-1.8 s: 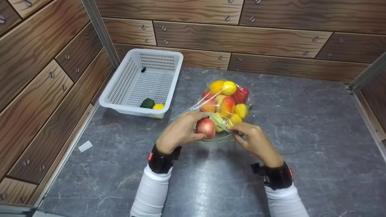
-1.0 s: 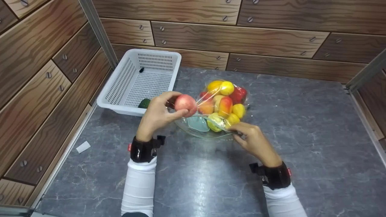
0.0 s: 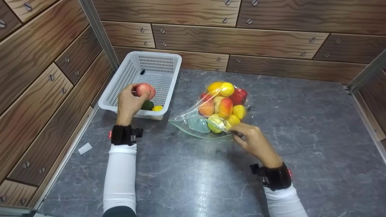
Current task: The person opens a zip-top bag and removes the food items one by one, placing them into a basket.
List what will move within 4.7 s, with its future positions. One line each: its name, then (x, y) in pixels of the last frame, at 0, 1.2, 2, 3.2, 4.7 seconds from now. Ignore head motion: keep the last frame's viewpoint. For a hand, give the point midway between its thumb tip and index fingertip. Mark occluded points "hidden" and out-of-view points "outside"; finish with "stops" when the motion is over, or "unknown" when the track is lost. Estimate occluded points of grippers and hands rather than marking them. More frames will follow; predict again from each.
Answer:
pinkish-red apple: (145, 92) hidden hidden (132, 106) (132, 106)
left hand: (151, 93) (140, 107) (154, 94) (216, 137) (224, 126)

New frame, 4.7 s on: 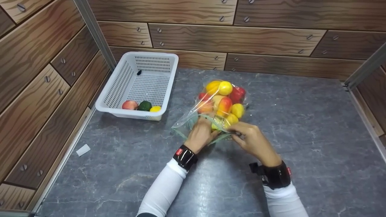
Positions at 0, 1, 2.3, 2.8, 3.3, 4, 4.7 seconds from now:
bumpy yellow-green pear: (216, 124) (205, 129) (176, 118) (156, 93) (153, 92) (156, 96) (156, 98)
left hand: (223, 125) (209, 136) (180, 119) (163, 95) (160, 93) (163, 98) (162, 99)

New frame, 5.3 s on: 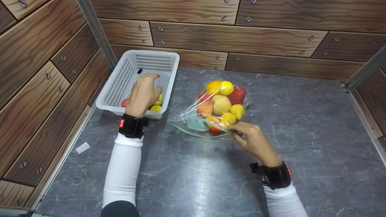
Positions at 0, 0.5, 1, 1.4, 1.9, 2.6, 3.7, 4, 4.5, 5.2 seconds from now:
red-orange mango: (213, 124) (213, 124) (213, 124) (213, 124) (213, 124) (216, 128) (210, 128) (208, 132) (203, 131) (189, 119)
left hand: (167, 86) (198, 103) (224, 135) (222, 138) (219, 136) (222, 133) (211, 134) (211, 137) (210, 136) (197, 122)

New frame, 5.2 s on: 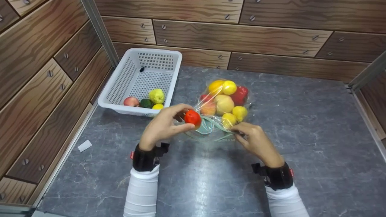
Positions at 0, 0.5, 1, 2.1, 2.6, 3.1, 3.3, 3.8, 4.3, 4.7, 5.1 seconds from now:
red-orange mango: (192, 118) (158, 95) (144, 83) (146, 91) (145, 94) (142, 94) stops
left hand: (200, 122) (167, 99) (153, 87) (153, 95) (151, 97) (160, 84) (175, 87) (210, 115) (223, 136) stops

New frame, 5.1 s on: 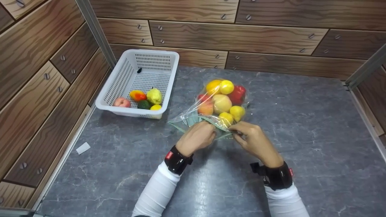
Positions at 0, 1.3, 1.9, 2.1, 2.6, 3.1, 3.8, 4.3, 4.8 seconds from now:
small yellow pear: (226, 119) (223, 127) (215, 131) (211, 132) (204, 132) (200, 133) (164, 102) (143, 89) (129, 84)
left hand: (219, 136) (223, 129) (216, 132) (214, 132) (205, 135) (205, 136) (172, 106) (150, 92) (137, 87)

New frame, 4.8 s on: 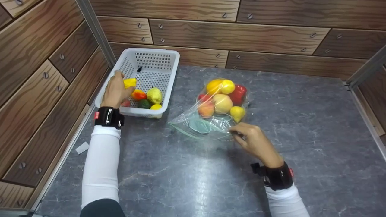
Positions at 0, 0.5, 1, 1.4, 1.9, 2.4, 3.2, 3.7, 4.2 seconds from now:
small yellow pear: (129, 84) (128, 87) (129, 93) (130, 93) (128, 94) stops
left hand: (137, 86) (135, 91) (136, 97) (137, 101) (146, 94) (168, 91) (211, 126) (219, 143) (215, 138)

